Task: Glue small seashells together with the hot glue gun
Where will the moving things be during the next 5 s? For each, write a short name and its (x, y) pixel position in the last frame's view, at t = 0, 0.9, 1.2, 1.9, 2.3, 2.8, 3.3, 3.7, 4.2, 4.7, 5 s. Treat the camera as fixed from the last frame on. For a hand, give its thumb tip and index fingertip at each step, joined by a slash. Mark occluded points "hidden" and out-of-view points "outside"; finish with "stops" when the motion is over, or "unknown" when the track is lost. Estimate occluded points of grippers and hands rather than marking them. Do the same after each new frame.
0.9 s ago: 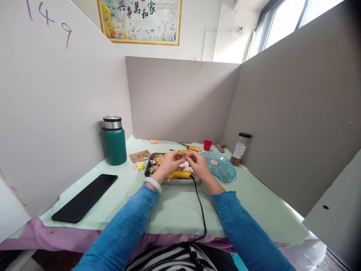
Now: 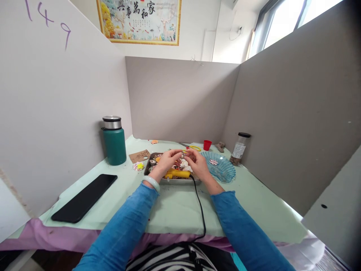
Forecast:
right hand: (185, 157)/(185, 153) (185, 157)/(185, 159) (186, 157)/(185, 160) (182, 160)/(183, 163) (184, 158)/(184, 161) stops

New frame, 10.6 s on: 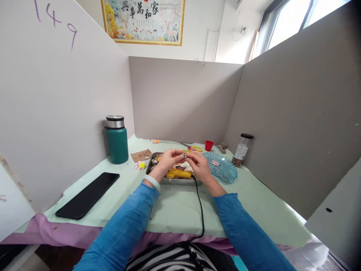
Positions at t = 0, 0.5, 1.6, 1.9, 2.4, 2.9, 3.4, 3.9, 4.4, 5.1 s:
right hand: (188, 158)/(184, 156) (188, 158)/(187, 157) (188, 158)/(185, 158) (188, 158)/(186, 155) (188, 159)/(184, 158) (188, 159)/(185, 159) (192, 156)/(190, 157) (190, 156)/(189, 156) (193, 154)/(194, 161) (191, 155)/(192, 159)

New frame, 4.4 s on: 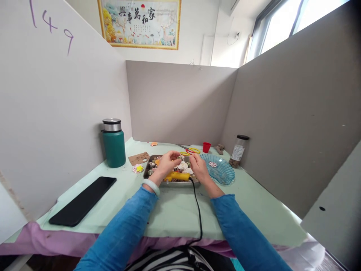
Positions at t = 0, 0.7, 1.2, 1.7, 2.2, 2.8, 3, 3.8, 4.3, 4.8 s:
right hand: (191, 156)/(192, 163) (189, 156)/(189, 161) (186, 158)/(184, 156) (184, 161)/(183, 159) (184, 161)/(183, 159) (184, 161)/(183, 160) (183, 162)/(182, 160) (185, 160)/(185, 158) (186, 159)/(185, 155) (187, 159)/(185, 161)

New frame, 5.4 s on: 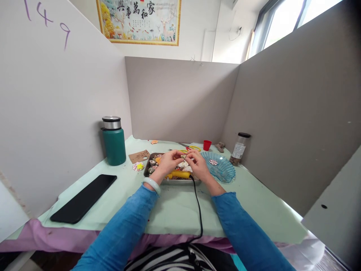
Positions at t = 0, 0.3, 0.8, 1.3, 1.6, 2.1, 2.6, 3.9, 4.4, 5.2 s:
left hand: (184, 160)/(185, 156) (184, 160)/(185, 157) (183, 159)/(185, 156) (184, 156)/(186, 156) (185, 156)/(186, 153) (186, 159)/(187, 153) (185, 158)/(187, 154) (185, 160)/(187, 154) (185, 158)/(187, 154) (182, 154)/(179, 150)

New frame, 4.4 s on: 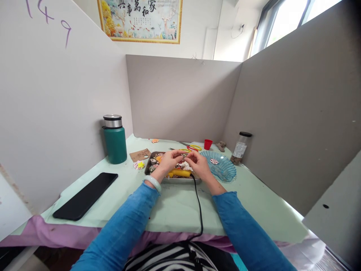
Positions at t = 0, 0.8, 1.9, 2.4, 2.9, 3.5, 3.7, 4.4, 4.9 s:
yellow hot glue gun: (180, 172) (180, 172) (191, 148) (195, 148) stops
small seashell cluster: (184, 156) (180, 152) (176, 149) (176, 151) (184, 156) stops
left hand: (186, 157)/(188, 153) (183, 153)/(179, 149) (175, 148)/(175, 147) (178, 151)/(178, 147) (187, 161)/(188, 154) (187, 159)/(188, 153) (188, 159)/(187, 153) (188, 159)/(187, 153) (188, 159)/(185, 157)
right hand: (186, 158)/(188, 160) (183, 161)/(186, 165) (190, 154)/(189, 158) (191, 154)/(189, 155) stops

